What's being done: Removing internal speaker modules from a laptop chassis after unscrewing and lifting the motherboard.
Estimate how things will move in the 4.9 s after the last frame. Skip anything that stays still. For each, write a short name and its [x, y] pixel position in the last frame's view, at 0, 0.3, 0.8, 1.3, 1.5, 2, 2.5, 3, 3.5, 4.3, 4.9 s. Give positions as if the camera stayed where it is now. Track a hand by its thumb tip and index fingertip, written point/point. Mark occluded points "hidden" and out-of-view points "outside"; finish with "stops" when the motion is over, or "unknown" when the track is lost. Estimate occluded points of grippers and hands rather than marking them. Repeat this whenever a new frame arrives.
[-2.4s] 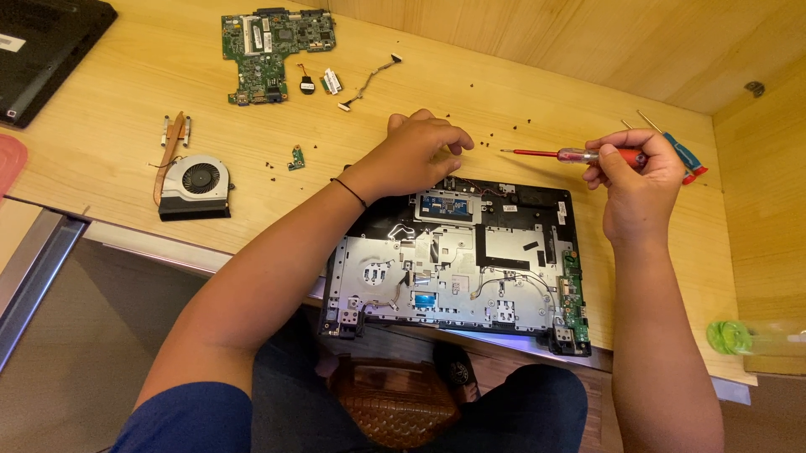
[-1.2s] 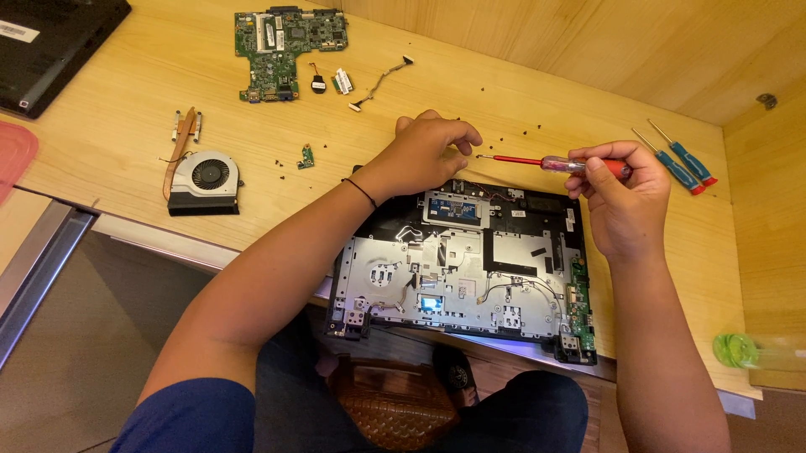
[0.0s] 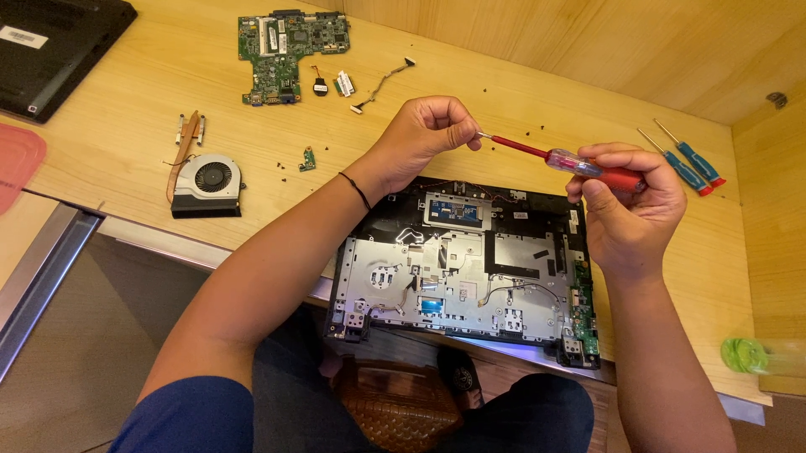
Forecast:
red-handled screwdriver: [563, 160] [561, 167] [573, 169] [574, 173] [574, 175] [580, 170] [586, 169] [587, 170] [613, 170] [704, 340] [699, 337]
tiny black screw: [479, 132] [482, 140] [483, 143] [483, 148] [483, 149] [485, 145] [490, 153] [491, 155] [516, 161] [590, 322] [584, 321]
left hand: [476, 127]/[471, 136] [483, 144]/[474, 147] [484, 146]/[480, 146] [485, 142]/[474, 153] [484, 144]/[474, 152] [484, 146]/[477, 149] [488, 157]/[484, 156] [490, 156]/[488, 157] [488, 159]/[486, 157] [481, 180]/[483, 175] [479, 181]/[482, 178]
right hand: [585, 183]/[604, 164] [578, 181]/[594, 173] [595, 186]/[620, 177] [604, 193]/[623, 182] [599, 192]/[620, 185] [606, 183]/[647, 173] [613, 172]/[649, 166] [614, 172]/[650, 167] [647, 165]/[676, 163] [731, 331]/[785, 333] [717, 328]/[766, 328]

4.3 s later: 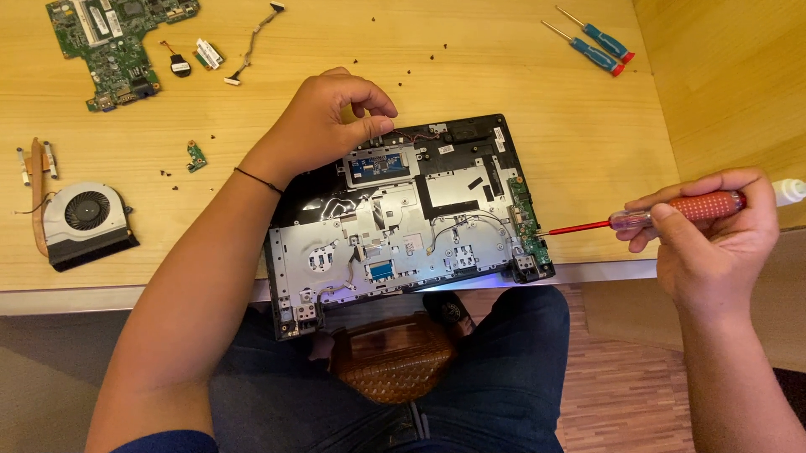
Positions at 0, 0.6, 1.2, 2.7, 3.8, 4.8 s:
red-handled screwdriver: [636, 220] [631, 219] [623, 223] [595, 223] [587, 224] [574, 234]
left hand: [391, 125]/[392, 119] [390, 126]/[391, 122] [393, 128]/[396, 123] [593, 247]/[602, 224] [589, 257]/[592, 232] [593, 246]/[627, 189]
right hand: [658, 204]/[702, 192] [645, 206]/[685, 193] [624, 215]/[670, 199] [641, 225]/[611, 208] [624, 187]/[613, 206] [620, 221]/[614, 223]

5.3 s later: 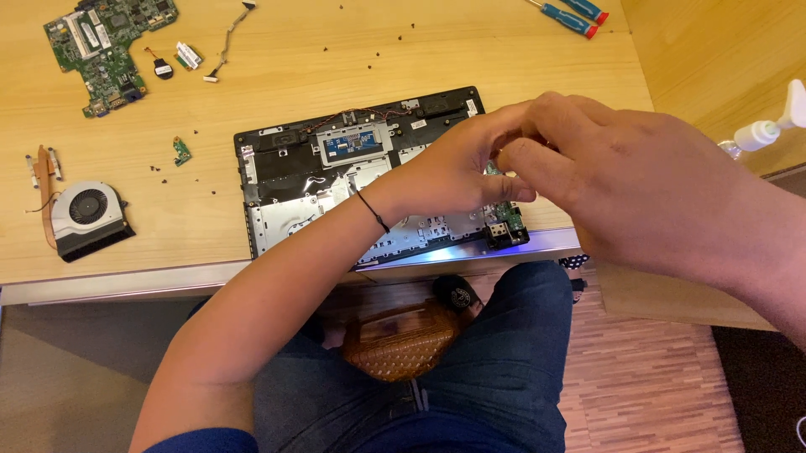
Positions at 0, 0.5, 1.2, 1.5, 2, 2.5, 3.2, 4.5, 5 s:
red-handled screwdriver: [528, 187] [530, 190] [532, 184] [530, 183] [515, 51] [525, 47] [554, 42] [559, 44] [561, 44]
left hand: [539, 196]/[560, 148] [547, 204]/[579, 139] [546, 198]/[556, 161] [487, 141]/[536, 63] [341, 64]/[359, 54] [352, 60]/[363, 68] [469, 149]/[476, 138] [484, 141]/[490, 143] [480, 137]/[490, 142]
right hand: [585, 178]/[535, 165] [522, 194]/[530, 154] [577, 195]/[541, 180] [541, 193]/[542, 171] outside outside outside/[587, 4] [607, 4]/[599, 12] [610, 2]/[600, 13]

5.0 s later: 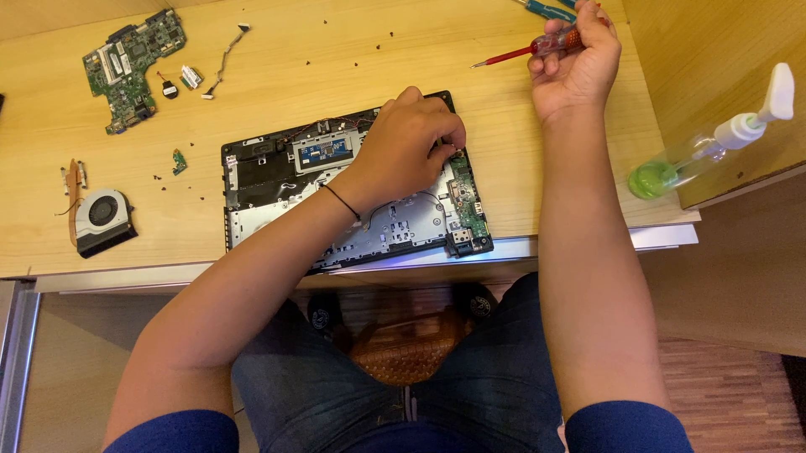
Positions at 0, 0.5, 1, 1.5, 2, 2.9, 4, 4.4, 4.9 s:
red-handled screwdriver: [540, 47] [540, 39] [494, 74] [483, 77] [468, 84] [465, 99] [482, 82] [478, 112] [475, 115]
left hand: [448, 146]/[456, 152] [441, 155]/[462, 156] [438, 161]/[461, 156] [441, 157]/[460, 154] [447, 135]/[452, 109] [483, 136]/[458, 110] [490, 125]/[477, 97] [439, 140]/[428, 95] [401, 336]/[416, 324]
right hand: outside/[580, 10] outside/[584, 2] [506, 33]/outside [490, 43]/[504, 4] [473, 71]/outside [464, 109]/[473, 66] [465, 87]/[500, 41] [462, 80]/[518, 74] [494, 89]/[533, 90]

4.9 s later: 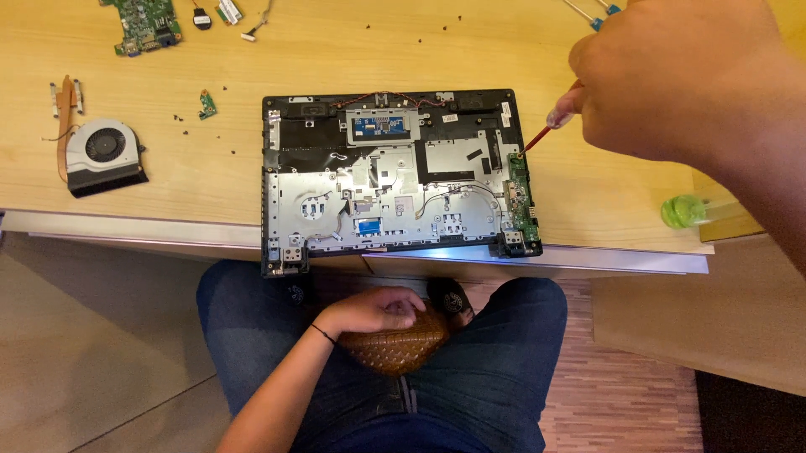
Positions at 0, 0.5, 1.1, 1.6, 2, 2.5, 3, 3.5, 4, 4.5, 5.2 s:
red-handled screwdriver: [560, 117] [550, 114] [541, 120] [529, 121] [558, 105] [521, 83] [490, 77] [531, 102] [622, 196] [618, 190] [614, 185]
tiny black screw: hidden hidden hidden hidden hidden [392, 40] [395, 51] [438, 84] [524, 194] [527, 186] [524, 180]
left hand: [412, 324]/[424, 313] [458, 226]/[473, 218] outside [355, 50]/[366, 46] [352, 46]/[368, 45] [392, 43]/[389, 28] [393, 44]/[393, 30] [389, 63]/[398, 39] [398, 83]/[408, 77] [400, 96]/[410, 89] [400, 97]/[411, 93]
right hand: [593, 94]/[625, 103] [565, 120]/[549, 86] [588, 128]/[559, 117] [558, 129]/[544, 115] [582, 103]/[575, 107] [544, 100]/[551, 72] [517, 90]/[517, 67] [554, 115]/[559, 87] [642, 201]/[642, 180] [645, 198]/[639, 179] [640, 194]/[634, 175]

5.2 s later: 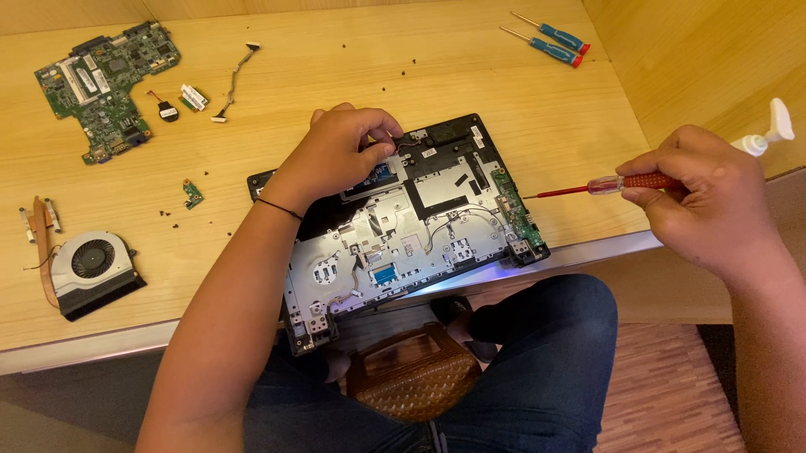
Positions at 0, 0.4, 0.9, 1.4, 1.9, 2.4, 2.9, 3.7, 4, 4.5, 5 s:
red-handled screwdriver: [606, 185] [603, 186] [601, 187] [603, 187] [617, 196] [604, 202] stops
tiny black screw: [523, 198] [522, 199] [521, 196] [520, 197] [527, 207] [518, 214] stops
right hand: [632, 188]/[623, 173] [628, 187]/[619, 175] [626, 189]/[617, 177] [627, 189]/[616, 177] [639, 198]/[635, 181] [625, 203]/[619, 191] [622, 204]/[617, 190] [628, 205]/[620, 191] stops

